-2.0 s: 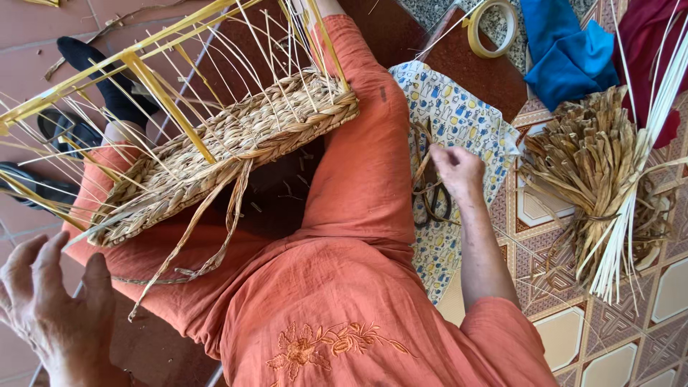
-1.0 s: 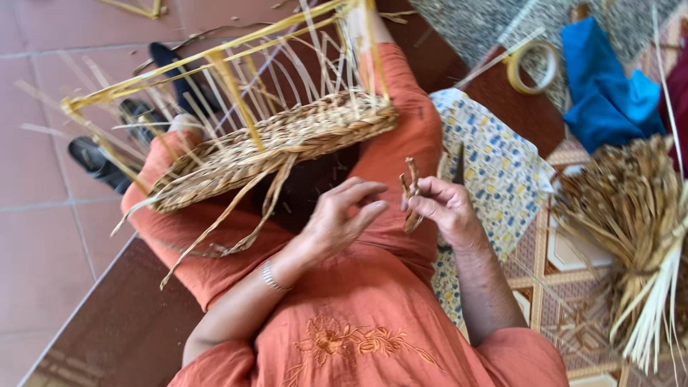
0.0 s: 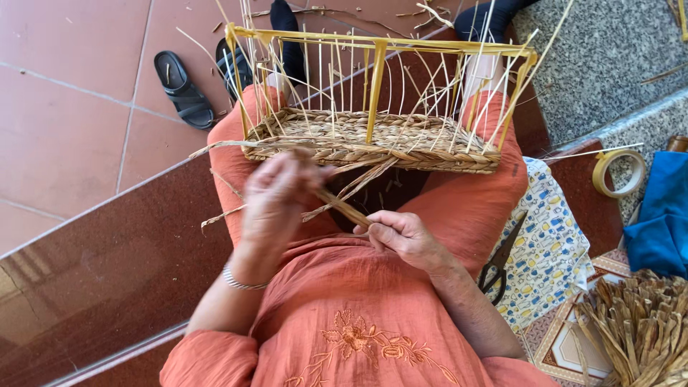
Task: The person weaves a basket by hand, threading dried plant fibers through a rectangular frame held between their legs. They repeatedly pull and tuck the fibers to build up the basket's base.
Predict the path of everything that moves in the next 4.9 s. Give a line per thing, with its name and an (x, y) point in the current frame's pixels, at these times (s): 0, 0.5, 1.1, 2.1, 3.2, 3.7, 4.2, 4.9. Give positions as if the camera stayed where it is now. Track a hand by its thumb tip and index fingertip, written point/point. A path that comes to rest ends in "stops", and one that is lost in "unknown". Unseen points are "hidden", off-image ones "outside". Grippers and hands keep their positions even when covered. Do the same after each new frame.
dried plant fiber strand: (339, 204) (302, 186) (290, 186) (289, 185) (286, 193) stops
right hand: (371, 231)/(360, 233) (392, 175)/(393, 166) (392, 161)/(396, 158) (386, 145)/(376, 138) (393, 147)/(398, 143) (394, 160)/(397, 154) (392, 169)/(397, 165) (388, 138)/(380, 131)

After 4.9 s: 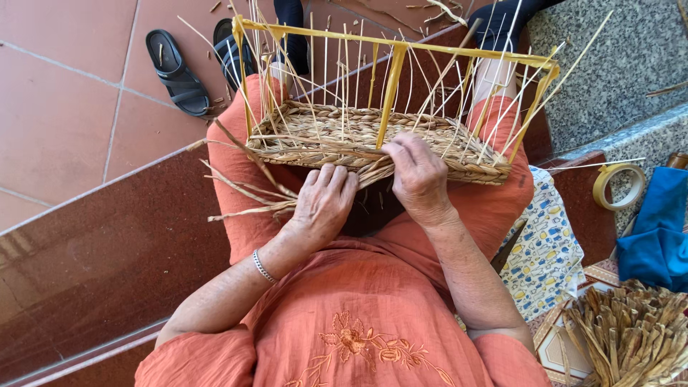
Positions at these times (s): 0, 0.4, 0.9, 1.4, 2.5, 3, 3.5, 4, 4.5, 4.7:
left hand: (350, 194)/(353, 175) (341, 169)/(348, 158) (376, 151)/(383, 135) (383, 130)/(379, 95) (257, 162)/(245, 146) (337, 181)/(336, 164) (312, 207)/(321, 184) (353, 134)/(353, 134) (359, 206)/(359, 180) (316, 162)/(322, 146)
right hand: (399, 147)/(391, 140) (396, 162)/(390, 150) (395, 143)/(406, 128) (383, 147)/(380, 140) (365, 138)/(373, 129) (373, 165)/(360, 148) (367, 159)/(368, 148) (373, 160)/(370, 145) (357, 160)/(356, 155) (357, 163)/(360, 157)

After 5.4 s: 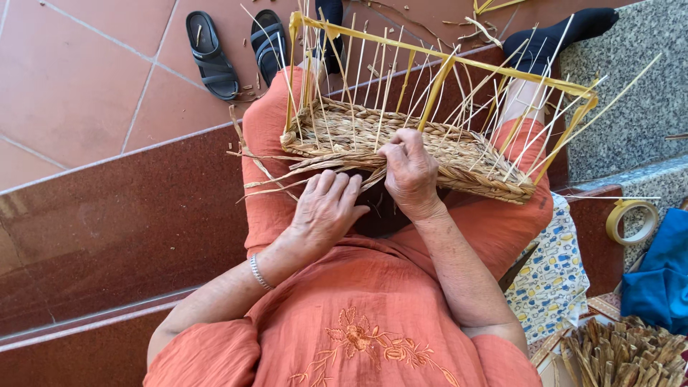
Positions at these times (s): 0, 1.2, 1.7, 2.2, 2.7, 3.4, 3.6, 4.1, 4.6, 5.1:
left hand: (357, 204)/(353, 182) (347, 142)/(364, 151) (343, 153)/(343, 145) (315, 163)/(306, 155) (339, 182)/(334, 180) (357, 128)/(355, 106) (340, 134)/(348, 137) (326, 167)/(327, 138) (318, 167)/(314, 159) (328, 180)/(326, 173)
right hand: (386, 148)/(385, 148) (383, 155)/(384, 144) (376, 154)/(382, 153) (375, 141)/(387, 120) (374, 158)/(368, 142) (373, 154)/(369, 144) (367, 150)/(363, 140) (357, 160)/(358, 152) (363, 141)/(366, 139) (356, 151)/(346, 139)

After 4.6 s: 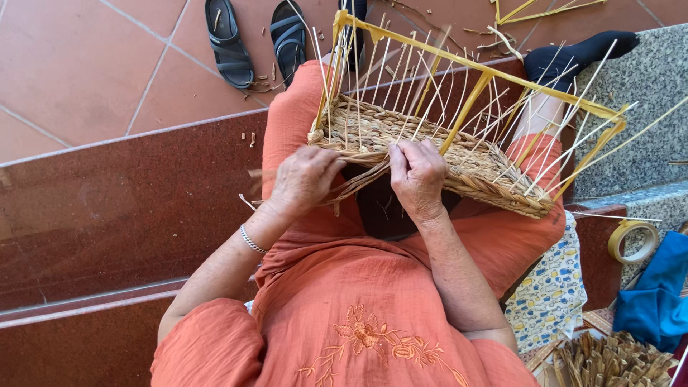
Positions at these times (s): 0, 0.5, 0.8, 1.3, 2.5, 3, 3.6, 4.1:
woven basket with yellow frame: (449, 127) (448, 127) (450, 126) (448, 125) (444, 124) (443, 126) (459, 119) (497, 88)
left hand: (341, 167)/(337, 158) (350, 180)/(349, 173) (351, 168)/(361, 149) (353, 120)/(354, 115) (340, 179)/(338, 174) (308, 149)/(304, 138) (346, 116)/(329, 103) (372, 89)/(351, 81)
right hand: (391, 144)/(395, 143) (383, 154)/(376, 142) (376, 156)/(374, 145) (379, 151)/(376, 138) (372, 141)/(379, 145) (399, 144)/(405, 130) (546, 167)/(596, 159) (615, 96)/(671, 84)

